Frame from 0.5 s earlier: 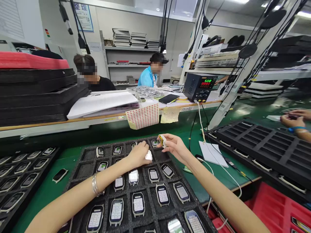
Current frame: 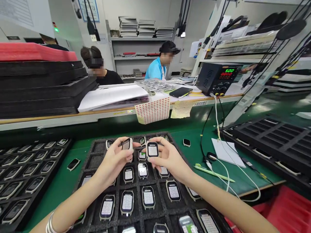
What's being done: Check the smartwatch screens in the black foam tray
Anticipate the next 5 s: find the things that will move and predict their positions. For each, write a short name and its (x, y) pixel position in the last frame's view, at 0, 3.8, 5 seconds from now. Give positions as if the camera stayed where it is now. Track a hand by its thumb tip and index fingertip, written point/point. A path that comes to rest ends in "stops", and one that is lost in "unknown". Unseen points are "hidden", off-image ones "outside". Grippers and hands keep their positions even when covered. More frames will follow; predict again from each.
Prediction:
silver smartwatch: (127, 145) (90, 154) (124, 160)
silver smartwatch: (153, 150) (146, 161) (147, 165)
left hand: (134, 150)/(131, 140) (111, 166)/(108, 136) (132, 166)/(130, 144)
right hand: (149, 158)/(151, 142) (147, 170)/(141, 150) (147, 171)/(142, 153)

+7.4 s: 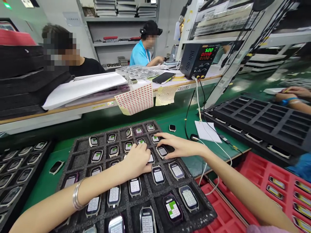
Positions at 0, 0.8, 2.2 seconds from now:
silver smartwatch: (151, 157) (119, 148) (112, 151)
silver smartwatch: (162, 151) (139, 140) (137, 151)
left hand: (150, 162)/(148, 157) (126, 157)/(125, 144) (114, 146)/(119, 138)
right hand: (165, 158)/(158, 148) (136, 150)/(136, 132) (135, 146)/(132, 142)

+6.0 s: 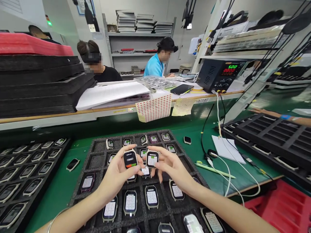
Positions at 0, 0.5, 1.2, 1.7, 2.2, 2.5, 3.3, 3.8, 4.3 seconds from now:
silver smartwatch: (130, 159) (132, 163) (130, 161) (129, 165) (130, 163) (137, 164) hidden hidden (166, 170)
silver smartwatch: (153, 159) (156, 162) (155, 161) (154, 165) (154, 166) (173, 160) (178, 163) (181, 164) (181, 164)
silver smartwatch: (131, 177) (131, 177) (131, 177) (131, 177) (131, 177) (131, 177) (131, 177) (131, 173) (124, 147)
silver smartwatch: (145, 170) (145, 170) (145, 170) (145, 170) (145, 170) (145, 170) (145, 170) (144, 170) (143, 157)
left hand: (142, 163)/(137, 145) (135, 162)/(138, 147) (138, 166)/(135, 145) (136, 161)/(137, 150) (140, 167)/(135, 145) (148, 173)/(140, 145) (135, 175)/(139, 170) (130, 179)/(132, 168) (133, 157)/(129, 142)
right hand: (153, 162)/(148, 146) (155, 162)/(150, 149) (156, 166)/(150, 147) (157, 169)/(148, 151) (154, 180)/(148, 152) (173, 168)/(167, 151) (156, 175)/(154, 166) (148, 178)/(144, 165) (143, 167)/(140, 152)

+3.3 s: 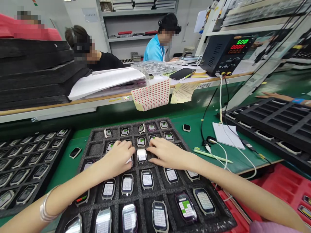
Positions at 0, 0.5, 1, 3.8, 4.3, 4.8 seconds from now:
silver smartwatch: (129, 159) (127, 158) (114, 133) hidden hidden (74, 141)
silver smartwatch: (142, 155) (140, 155) (137, 143) hidden hidden (140, 141)
left hand: (132, 160)/(136, 156) (128, 163)/(130, 154) (126, 143)/(123, 128) unknown
right hand: (152, 160)/(151, 152) (146, 163)/(142, 151) (138, 152)/(137, 139) unknown

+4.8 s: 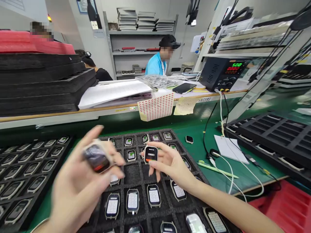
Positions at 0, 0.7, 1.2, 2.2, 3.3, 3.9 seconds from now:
silver smartwatch: (97, 157) (131, 160) (129, 159) (128, 160) hidden (112, 172)
silver smartwatch: (151, 155) (153, 158) (151, 158) (149, 163) hidden (131, 170)
purple smartwatch: (90, 180) (90, 180) (90, 180) (90, 180) (86, 178) (88, 168)
silver smartwatch: (114, 178) hidden hidden hidden (114, 172) (115, 159)
left hand: (113, 163)/(101, 130) (137, 158)/(136, 141) (138, 162)/(133, 139) (138, 164)/(132, 140) (81, 182)/(89, 178) (90, 179)/(90, 162)
right hand: (149, 161)/(147, 143) (153, 159)/(149, 148) (154, 163)/(148, 145) (150, 174)/(144, 151) (110, 179)/(112, 170) (107, 170)/(104, 156)

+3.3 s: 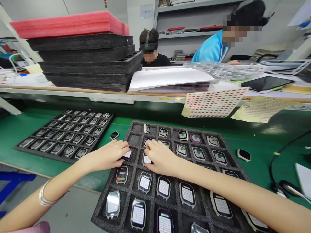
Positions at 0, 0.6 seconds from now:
purple smartwatch: (126, 154) (129, 147)
silver smartwatch: (147, 159) (155, 149)
left hand: (124, 156)/(130, 156) (134, 157)/(135, 143)
right hand: (146, 164)/(148, 157) (154, 157)/(149, 143)

